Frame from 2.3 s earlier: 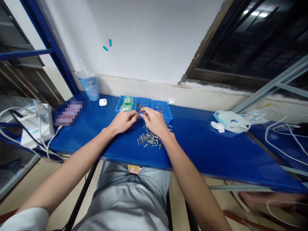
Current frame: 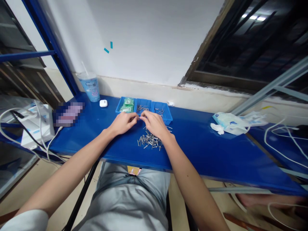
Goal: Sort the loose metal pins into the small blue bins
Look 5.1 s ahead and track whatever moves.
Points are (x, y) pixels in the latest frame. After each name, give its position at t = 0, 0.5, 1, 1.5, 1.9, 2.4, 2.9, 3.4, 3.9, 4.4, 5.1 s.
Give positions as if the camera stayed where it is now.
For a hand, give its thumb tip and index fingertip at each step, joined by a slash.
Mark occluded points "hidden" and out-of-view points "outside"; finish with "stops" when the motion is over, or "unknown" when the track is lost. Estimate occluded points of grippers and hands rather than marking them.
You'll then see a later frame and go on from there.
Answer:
thin metal pin: (139, 117) (139, 117) (139, 117) (157, 109) (153, 108) hidden hidden hidden hidden hidden hidden
left hand: (138, 118)/(137, 122) (138, 118)/(137, 122) (138, 118)/(137, 122) (142, 128)/(144, 127) (141, 126)/(142, 127) (137, 116)/(138, 116) (138, 117)/(137, 120) (137, 118)/(137, 121) stops
right hand: (141, 117)/(140, 118) (140, 117)/(140, 119) (140, 118)/(139, 118) (159, 105)/(156, 103) (151, 107)/(149, 107) (141, 115)/(139, 116) (143, 115)/(139, 115) (142, 115)/(140, 116) (142, 114)/(142, 119) (141, 115)/(141, 120) (141, 117)/(139, 117)

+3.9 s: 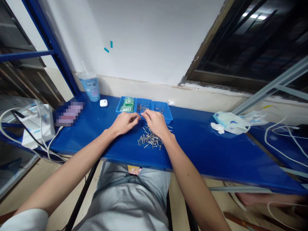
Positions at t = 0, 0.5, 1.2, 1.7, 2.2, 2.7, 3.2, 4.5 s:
thin metal pin: (141, 116) (140, 116) (139, 117) (140, 117) (139, 118) (139, 119) (139, 119) (153, 103)
left hand: (139, 119)/(138, 122) (138, 118)/(138, 122) (138, 118)/(137, 123) (138, 118)/(137, 123) (138, 119)/(137, 123) (138, 119)/(138, 123) (138, 119)/(137, 124) (142, 129)/(143, 128)
right hand: (142, 113)/(143, 119) (142, 115)/(141, 120) (141, 117)/(140, 117) (142, 117)/(140, 118) (141, 118)/(139, 117) (141, 118)/(139, 118) (140, 119)/(140, 119) (154, 105)/(153, 104)

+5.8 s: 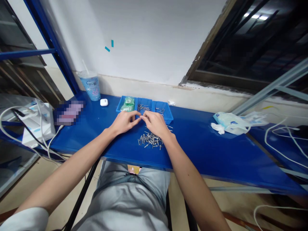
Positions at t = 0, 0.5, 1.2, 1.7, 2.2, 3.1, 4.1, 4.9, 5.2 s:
thin metal pin: (141, 116) (140, 115) (141, 115) (141, 114) (164, 99) (154, 106) hidden hidden hidden
thin metal pin: hidden hidden hidden hidden hidden hidden (141, 116) (141, 115) (147, 109)
left hand: (140, 119)/(141, 117) (138, 120)/(138, 120) (140, 116)/(139, 119) (140, 115)/(138, 120) (143, 123)/(144, 124) (144, 126)/(145, 126) (141, 118)/(140, 121) (140, 116)/(139, 118) (140, 115)/(139, 117)
right hand: (141, 116)/(143, 121) (140, 115)/(143, 122) (142, 115)/(141, 118) (143, 114)/(141, 117) (169, 102)/(165, 101) (153, 107)/(150, 106) (143, 115)/(138, 113) (143, 116)/(140, 116) (152, 108)/(149, 111)

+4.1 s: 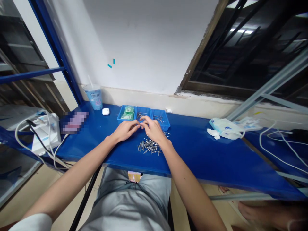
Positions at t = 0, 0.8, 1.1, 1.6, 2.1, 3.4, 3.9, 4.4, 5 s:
thin metal pin: (141, 124) (140, 123) (146, 117) (168, 108) (157, 115) hidden hidden hidden hidden
left hand: (140, 126)/(140, 128) (139, 124)/(138, 126) (139, 123)/(139, 125) (144, 137)/(145, 136) (144, 135)/(143, 136) (138, 125)/(137, 129) stops
right hand: (142, 123)/(138, 121) (142, 123)/(139, 123) (149, 116)/(147, 119) (171, 110)/(169, 107) (156, 114)/(153, 116) (141, 123)/(140, 125) stops

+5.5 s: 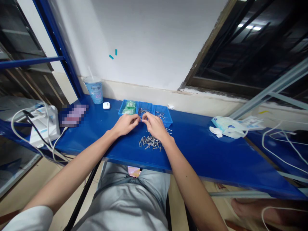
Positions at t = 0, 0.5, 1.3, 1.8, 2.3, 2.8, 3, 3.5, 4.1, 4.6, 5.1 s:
thin metal pin: (141, 119) (140, 120) (141, 119) (140, 120) (141, 121) (140, 121) (141, 121) (140, 121) (140, 121) (143, 120) (157, 104)
left hand: (139, 120)/(139, 123) (139, 120)/(139, 123) (139, 120)/(139, 124) (139, 121)/(138, 124) (139, 121)/(139, 124) (140, 121)/(139, 124) (140, 121)/(139, 125) (140, 121)/(139, 125) (140, 121)/(140, 124) (141, 120)/(141, 121) (144, 130)/(146, 129)
right hand: (143, 120)/(142, 121) (142, 120)/(141, 120) (142, 120)/(141, 121) (142, 121)/(141, 122) (141, 121)/(141, 122) (142, 121)/(141, 123) (142, 121)/(141, 123) (142, 121)/(141, 123) (141, 122)/(140, 122) (144, 118)/(142, 118) (159, 107)/(156, 104)

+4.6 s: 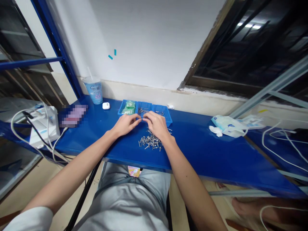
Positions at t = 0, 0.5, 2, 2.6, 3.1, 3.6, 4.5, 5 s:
pile of metal pins: (151, 141) (151, 141) (156, 138) (149, 133) (150, 134) (145, 135) stops
thin metal pin: (142, 119) (157, 103) hidden hidden hidden hidden hidden hidden
thin metal pin: hidden hidden hidden (169, 129) (167, 131) (156, 120) (143, 113) (162, 106)
left hand: (141, 120)/(141, 121) (144, 130)/(145, 129) (157, 150)/(162, 139) (148, 143)/(152, 132) (147, 136)/(149, 131) (151, 121)/(153, 121) (141, 114)/(142, 116) (144, 122)/(144, 123)
right hand: (144, 118)/(142, 118) (159, 107)/(155, 103) (164, 136)/(158, 132) (172, 131)/(171, 131) (173, 132)/(172, 135) (161, 120)/(158, 122) (146, 111)/(144, 115) (164, 106)/(161, 107)

